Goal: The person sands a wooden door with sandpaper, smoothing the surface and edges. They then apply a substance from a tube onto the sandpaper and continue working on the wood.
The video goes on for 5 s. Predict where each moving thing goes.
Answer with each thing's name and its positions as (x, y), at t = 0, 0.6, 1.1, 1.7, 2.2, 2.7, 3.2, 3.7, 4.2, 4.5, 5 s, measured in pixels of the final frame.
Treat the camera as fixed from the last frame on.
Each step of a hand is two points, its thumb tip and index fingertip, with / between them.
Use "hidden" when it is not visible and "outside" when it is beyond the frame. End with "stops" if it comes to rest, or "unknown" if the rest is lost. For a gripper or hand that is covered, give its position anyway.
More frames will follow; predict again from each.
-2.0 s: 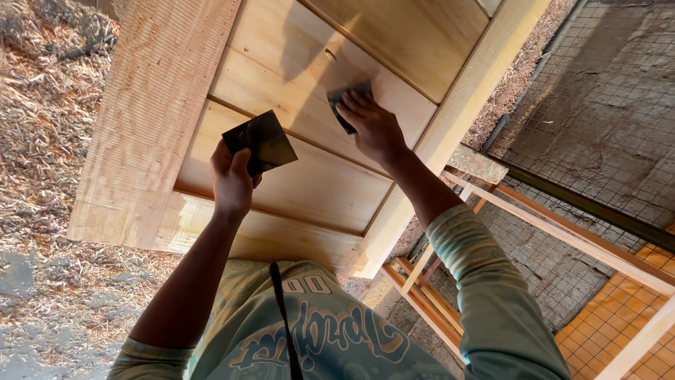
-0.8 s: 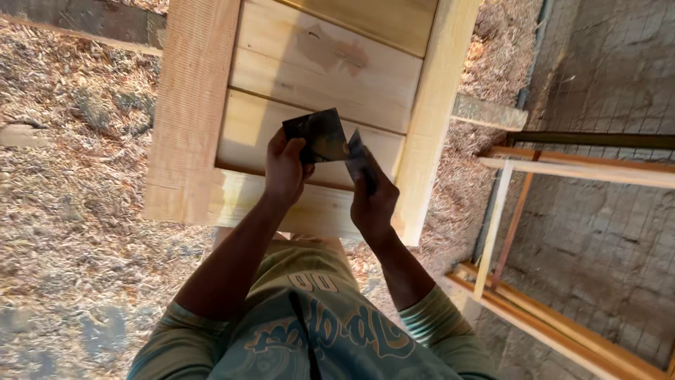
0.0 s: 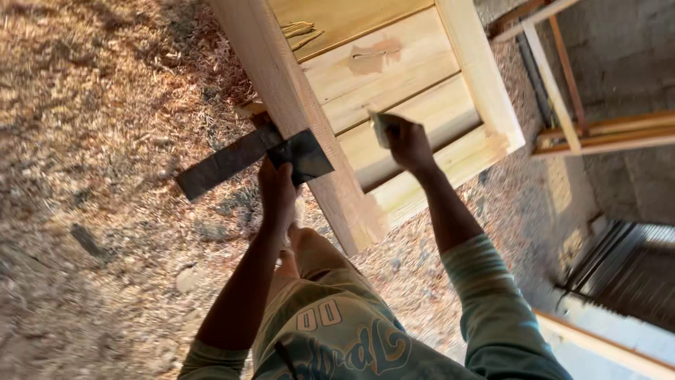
dark metal scraper blade: (301, 158) (258, 117) (263, 87) (269, 65) (276, 67) (327, 57) (311, 39) (275, 50) (272, 50) (274, 54) (267, 52)
dark metal scraper blade: (386, 129) (383, 54) (349, 47) (384, 59) (336, 63) (349, 80) (359, 64) (381, 43) (398, 41) (379, 41) (346, 48)
left hand: (289, 166)/(290, 151) (245, 119)/(249, 116) (251, 83)/(256, 82) (259, 58)/(262, 57) (266, 61)/(269, 59) (315, 54)/(323, 51) (301, 39)/(306, 36) (264, 48)/(267, 43) (261, 48)/(264, 44) (264, 52)/(263, 48) (257, 49)/(260, 46)
right hand: (388, 128)/(381, 116) (386, 53)/(388, 51) (349, 59)/(347, 45) (384, 60)/(383, 55) (338, 66)/(338, 59) (344, 82)/(352, 74) (358, 65)/(352, 55) (383, 45)/(381, 39) (399, 45)/(399, 38) (378, 49)/(377, 41) (348, 60)/(351, 42)

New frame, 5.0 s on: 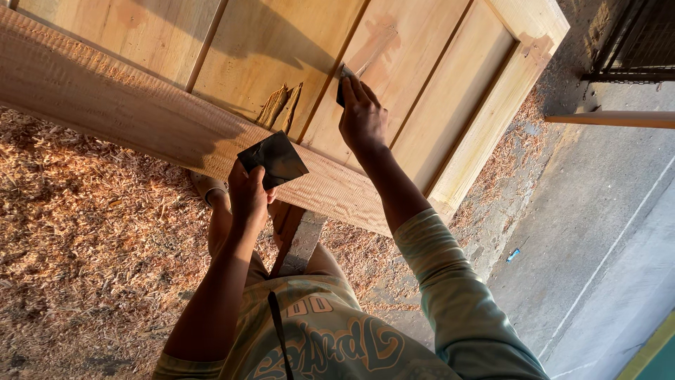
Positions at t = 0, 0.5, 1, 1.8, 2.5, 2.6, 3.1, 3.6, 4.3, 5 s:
dark metal scraper blade: (273, 160) (287, 156) (328, 152) (284, 164) (303, 151) (303, 147) (292, 150) (290, 164) (293, 168) (337, 172)
dark metal scraper blade: (345, 89) (360, 132) (391, 166) (359, 78) (355, 172) (352, 186) (381, 126) (362, 84) (357, 121) (387, 167)
left hand: (264, 168)/(262, 160) (278, 163)/(277, 158) (317, 157)/(318, 154) (273, 173)/(272, 163) (291, 156)/(292, 148) (291, 155)/(295, 146) (281, 159)/(283, 150) (280, 170)/(279, 162) (284, 174)/(281, 170) (317, 158)/(324, 164)
right hand: (355, 102)/(347, 78) (361, 134)/(358, 115) (383, 173)/(374, 159) (364, 88)/(357, 76) (355, 181)/(354, 164) (356, 186)/(352, 171) (382, 134)/(368, 122) (367, 91)/(359, 77) (368, 134)/(351, 117) (390, 172)/(375, 161)

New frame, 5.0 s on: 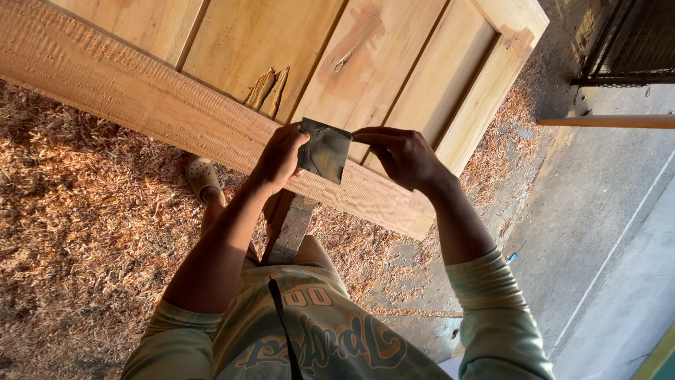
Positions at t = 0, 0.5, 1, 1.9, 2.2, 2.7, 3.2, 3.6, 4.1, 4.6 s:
dark metal scraper blade: (323, 150) (302, 109) (320, 127) (288, 148) (282, 154) (276, 165) (299, 151) (312, 142) (339, 179) (336, 162)
dark metal scraper blade: (369, 139) (341, 186) (361, 173) (367, 58) (340, 89) (353, 45) (372, 127) (361, 185) (373, 178) (373, 181)
left hand: (304, 136)/(310, 142) (283, 108)/(293, 115) (305, 129)/(311, 123) (276, 155)/(279, 150) (273, 157)/(272, 156) (266, 168)/(265, 163) (286, 161)/(286, 155) (299, 148)/(303, 140) (330, 166)/(339, 167) (323, 149)/(331, 143)
right hand: (373, 145)/(358, 133) (352, 187)/(329, 187) (362, 176)/(359, 162) (374, 69)/(365, 55) (344, 98)/(330, 75) (364, 50)/(349, 39) (369, 133)/(368, 118) (365, 182)/(358, 173) (383, 171)/(374, 157) (375, 170)/(378, 163)

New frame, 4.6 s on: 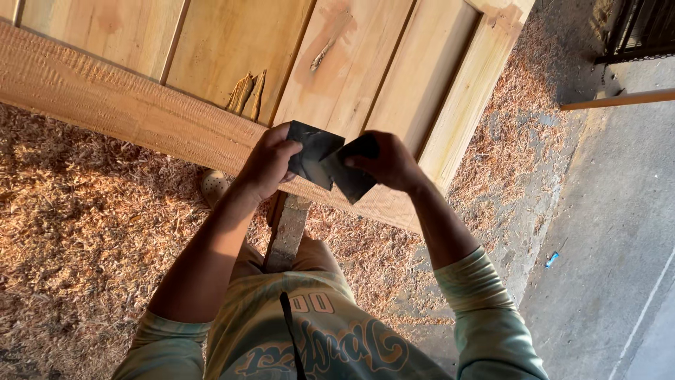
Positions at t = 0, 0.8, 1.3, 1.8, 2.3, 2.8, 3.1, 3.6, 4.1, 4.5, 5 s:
dark metal scraper blade: (312, 153) (262, 173) (255, 179) (253, 156) (307, 176) (306, 180) (325, 217) (314, 282) (302, 298) (270, 333) (228, 328)
dark metal scraper blade: (352, 169) (335, 73) (323, 95) (325, 207) (353, 215) (360, 233) (382, 193) (376, 258) (364, 322) (301, 337) (323, 321)
left hand: (297, 140)/(306, 134) (251, 177)/(251, 173) (242, 183)/(241, 180) (240, 164)/(241, 156) (291, 172)/(305, 163) (289, 177)/(292, 173) (306, 204)/(297, 220) (297, 261)/(282, 277) (268, 286)/(252, 298) (229, 333)/(221, 336) (176, 328)/(179, 339)
right hand: (352, 157)/(356, 151) (353, 85)/(333, 73) (332, 107)/(322, 89) (323, 197)/(318, 194) (351, 202)/(349, 189) (356, 227)/(349, 219) (384, 186)/(388, 175) (370, 257)/(377, 237) (355, 317)/(365, 301) (311, 330)/(323, 312) (314, 315)/(326, 296)

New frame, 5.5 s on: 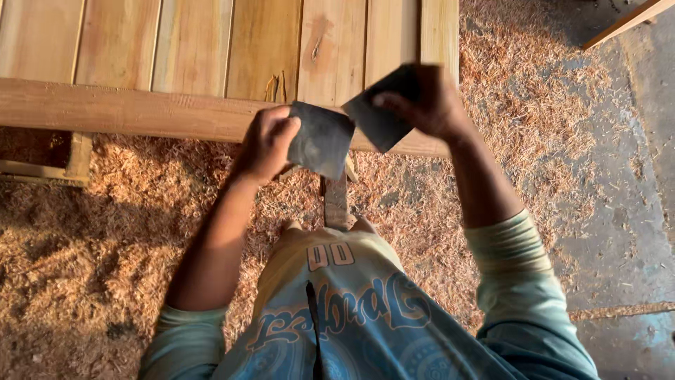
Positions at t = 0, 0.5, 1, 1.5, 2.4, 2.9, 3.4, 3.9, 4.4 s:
dark metal scraper blade: (319, 139) (339, 164) (343, 156) (353, 151) (347, 136) (293, 174) (304, 218) (295, 219) (289, 215)
dark metal scraper blade: (382, 108) (404, 124) (446, 115) (403, 120) (428, 110) (400, 156) (369, 145) (364, 142) (358, 139)
left hand: (297, 120)/(294, 140) (327, 141)/(329, 136) (321, 136)/(332, 127) (371, 142)/(384, 151) (356, 124)/(363, 144) (277, 176)/(283, 174) (288, 217)/(291, 215) (277, 217)/(281, 214) (271, 214)/(282, 211)
right hand: (372, 100)/(380, 86) (389, 140)/(386, 114) (441, 111)/(436, 99) (408, 99)/(405, 98) (434, 87)/(433, 87) (400, 151)/(403, 150) (377, 150)/(360, 139) (367, 138)/(358, 136) (364, 141)/(354, 138)

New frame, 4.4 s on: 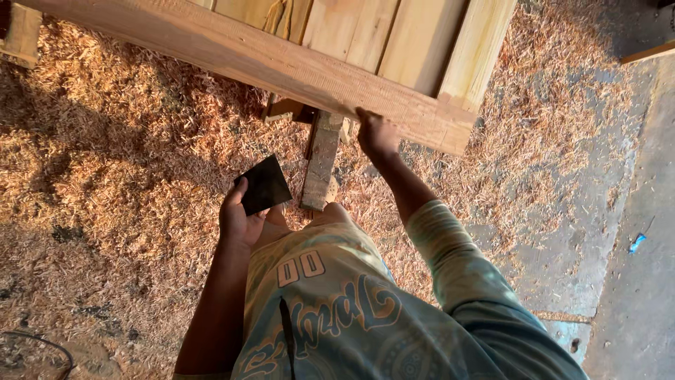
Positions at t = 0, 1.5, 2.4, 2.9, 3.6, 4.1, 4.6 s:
dark metal scraper blade: (263, 185) (246, 182) (353, 154) (429, 176) (458, 167) (460, 182) (455, 155)
dark metal scraper blade: (361, 113) (318, 102) (425, 153) (448, 150) (497, 151) (490, 173) (489, 180)
left hand: (241, 179)/(255, 178) (225, 176)/(238, 173) (339, 152)/(346, 150) (419, 166)/(426, 161) (451, 157)/(457, 149) (452, 173)/(456, 165) (446, 152)/(446, 141)
right hand: (367, 118)/(357, 110) (331, 105)/(314, 104) (432, 155)/(430, 145) (464, 119)/(440, 140) (515, 117)/(485, 140) (499, 129)/(470, 149) (508, 145)/(484, 169)

